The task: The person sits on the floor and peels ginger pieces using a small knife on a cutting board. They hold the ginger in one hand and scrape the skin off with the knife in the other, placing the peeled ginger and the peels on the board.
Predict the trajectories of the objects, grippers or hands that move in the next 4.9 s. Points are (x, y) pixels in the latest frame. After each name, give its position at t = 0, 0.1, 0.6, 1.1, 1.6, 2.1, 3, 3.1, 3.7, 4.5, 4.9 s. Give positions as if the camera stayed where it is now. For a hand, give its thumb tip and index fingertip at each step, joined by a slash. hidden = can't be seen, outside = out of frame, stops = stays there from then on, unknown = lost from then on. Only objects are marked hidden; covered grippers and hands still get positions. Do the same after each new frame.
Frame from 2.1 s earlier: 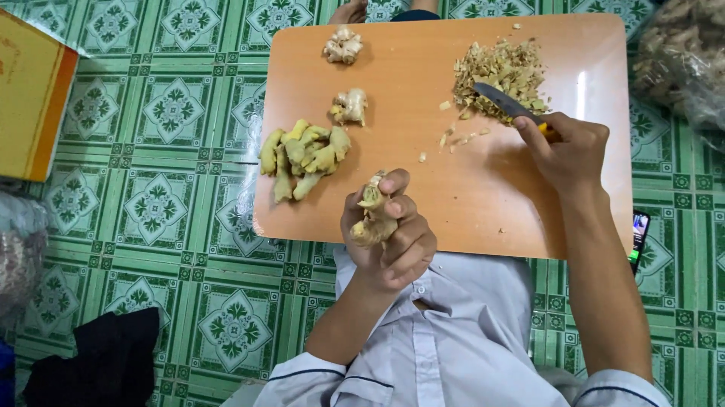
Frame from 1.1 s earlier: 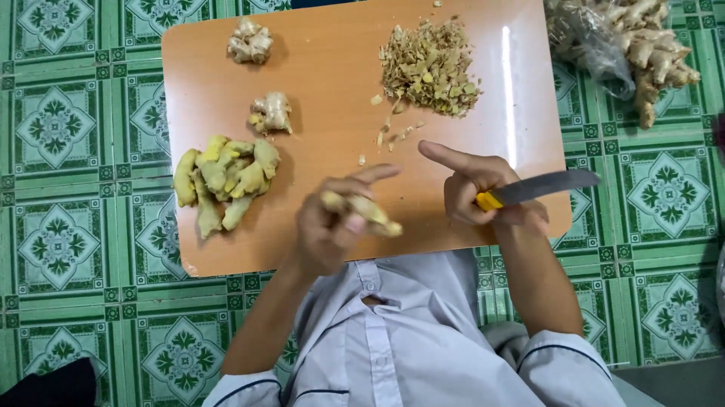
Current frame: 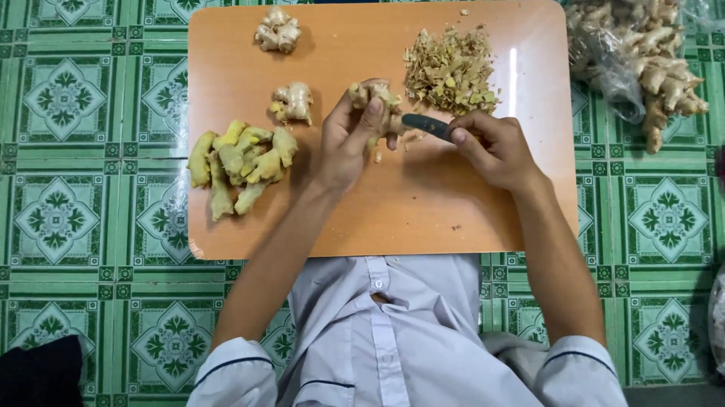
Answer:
small knife with yellow handle: (446, 131) (445, 135) (536, 161) (525, 158) (531, 208) (527, 215) (515, 204) (513, 203) (515, 209) stops
partly peeled knobby ginger piece: (377, 106) (382, 107) (380, 115) (390, 133) (404, 196) (406, 210) (404, 215) (404, 215) (402, 213) (404, 208) (406, 214)
left hand: (373, 105)/(380, 87) (376, 103)/(385, 90) (370, 105)/(379, 93) (412, 149)/(402, 107) (431, 219)/(412, 169) (437, 226)/(418, 181) (434, 233)/(419, 192) stops
right hand: (457, 131)/(450, 135) (455, 135)/(448, 122) (575, 188)/(452, 144) (467, 189)/(461, 182) (461, 238)/(446, 225) (459, 241)/(446, 234) (465, 242)/(458, 240) (467, 242)/(456, 241) (463, 245)/(458, 244) (457, 241)/(433, 234) (462, 244)/(447, 236)

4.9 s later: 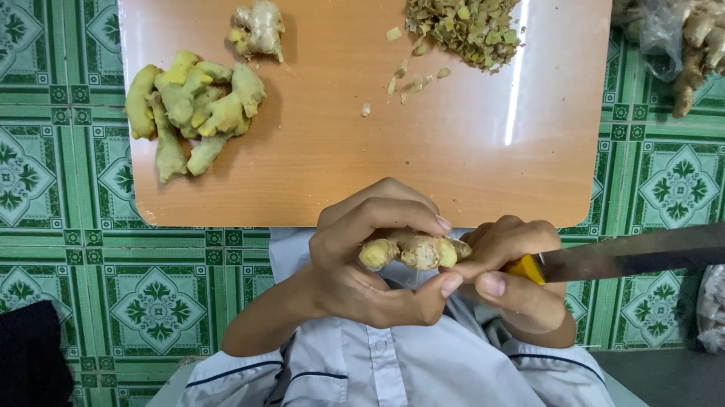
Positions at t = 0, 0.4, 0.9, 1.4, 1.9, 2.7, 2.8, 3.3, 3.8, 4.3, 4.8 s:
small knife with yellow handle: (575, 263) (578, 262) (571, 265) (577, 265) (574, 266) (575, 275) (576, 274) (534, 183) (551, 218) (560, 251) (509, 217)
partly peeled knobby ginger piece: (416, 252) (409, 248) (409, 242) (406, 248) (407, 246) (404, 245) (404, 245) (389, 162) (382, 164) (378, 174) (394, 217)
left hand: (452, 278)/(437, 225) (445, 273)/(430, 225) (456, 277)/(433, 220) (448, 273)/(431, 222) (446, 275)/(433, 223) (443, 271)/(428, 222) (440, 271)/(428, 222) (410, 171)/(414, 147) (356, 163)/(393, 127) (382, 210)/(386, 138) (448, 285)/(409, 192)
right hand: (489, 288)/(470, 276) (495, 290)/(477, 277) (479, 280)/(449, 272) (488, 289)/(465, 277) (486, 282)/(463, 271) (486, 292)/(459, 277) (486, 290)/(459, 276) (483, 219)/(428, 173) (528, 228)/(460, 176) (516, 261)/(454, 196) (583, 257)/(448, 238)

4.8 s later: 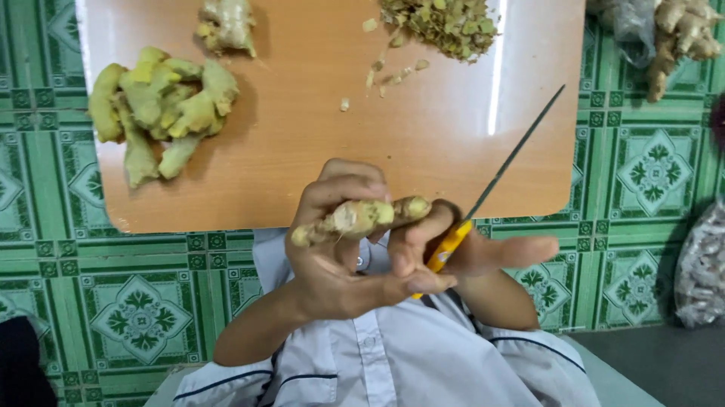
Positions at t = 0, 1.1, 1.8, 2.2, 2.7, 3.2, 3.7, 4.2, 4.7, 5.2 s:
small knife with yellow handle: (473, 211) (488, 215) (549, 212) (520, 226) (558, 67) outside outside outside outside outside
partly peeled knobby ginger piece: (359, 218) (328, 233) (377, 367) (348, 364) (354, 75) outside outside outside outside outside
left hand: (417, 282)/(371, 192) (286, 350)/(333, 198) (261, 391)/(414, 324) outside/(379, 323) (382, 100)/(386, 20) outside outside outside outside outside
right hand: (546, 246)/(415, 236) (493, 308)/(454, 245) (521, 264)/(526, 266) (527, 280)/(495, 226) (489, 95)/(492, 28) outside outside outside outside (458, 7)/outside

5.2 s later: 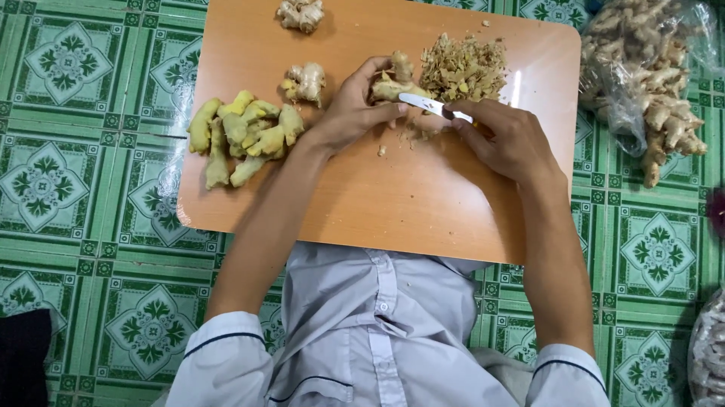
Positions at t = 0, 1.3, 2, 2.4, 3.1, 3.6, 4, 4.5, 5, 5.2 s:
left hand: (406, 113)/(402, 61) (404, 118)/(404, 61) (406, 118)/(400, 61) (409, 113)/(402, 63) (416, 119)/(412, 69) (418, 113)/(411, 72) (417, 119)/(413, 65) (421, 117)/(410, 72) (421, 120)/(420, 69) (419, 126)/(411, 67)

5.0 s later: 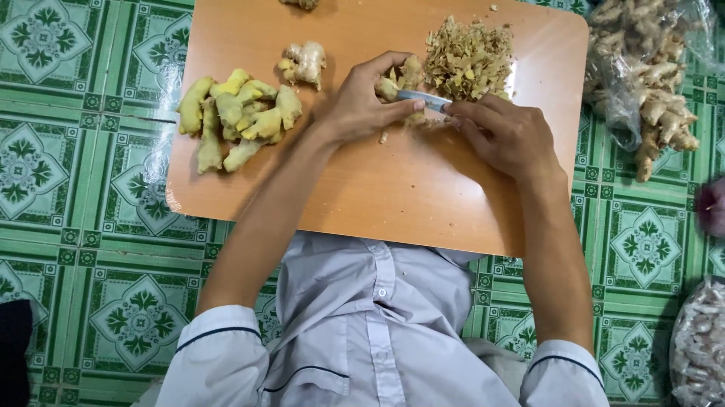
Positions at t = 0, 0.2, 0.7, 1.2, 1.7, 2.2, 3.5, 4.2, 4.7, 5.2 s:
small knife with yellow handle: (444, 105) (444, 104) (445, 102) (444, 103) (445, 101) (456, 83) (462, 93) (444, 105) (438, 108) (494, 90)
partly peeled knobby ginger piece: (402, 86) (402, 86) (402, 85) (401, 91) (400, 97) (403, 93) (387, 69) (397, 105) (394, 120) (410, 113)
left hand: (423, 112)/(424, 58) (422, 118)/(414, 55) (418, 110)/(414, 57) (421, 109)/(419, 64) (421, 106)/(419, 70) (425, 104)/(420, 64) (406, 85)/(400, 58) (420, 121)/(425, 80) (422, 117)/(421, 108) (433, 130)/(432, 99)
right hand: (465, 115)/(455, 107) (464, 115)/(455, 105) (466, 112)/(457, 104) (462, 112)/(456, 103) (465, 105)/(457, 102) (469, 98)/(468, 86) (470, 111)/(471, 94) (456, 117)/(452, 107) (450, 121)/(449, 109) (450, 113)/(482, 67)

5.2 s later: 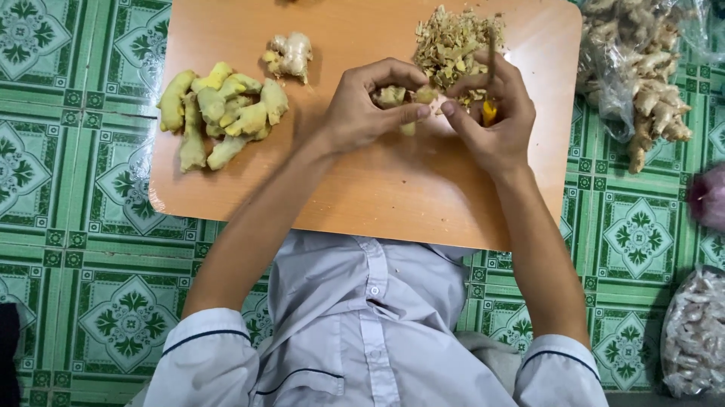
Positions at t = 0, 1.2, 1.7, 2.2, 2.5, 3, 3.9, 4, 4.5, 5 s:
small knife with yellow handle: (491, 77) (482, 82) (454, 75) (462, 99) (469, 97) (457, 113) (464, 113) (466, 106) (458, 110) (459, 112)
partly peeled knobby ginger piece: (403, 102) (399, 89) (391, 75) (396, 82) (400, 95) (416, 107) (413, 108) stops
left hand: (428, 119)/(426, 87) (423, 108)/(429, 79) (394, 98)/(405, 38) (401, 99)/(397, 34) (432, 129)/(413, 40) (436, 142)/(438, 66) (425, 145)/(433, 72) (423, 145)/(428, 73) (418, 129)/(428, 91) (419, 128)/(426, 90)
right hand: (445, 102)/(478, 52) (446, 93)/(470, 52) (446, 91)/(466, 48) (445, 107)/(441, 85) (450, 103)/(457, 86) (419, 133)/(430, 110) (426, 146)/(435, 114) (432, 146)/(436, 109) (425, 126)/(431, 105) (427, 123)/(437, 101)

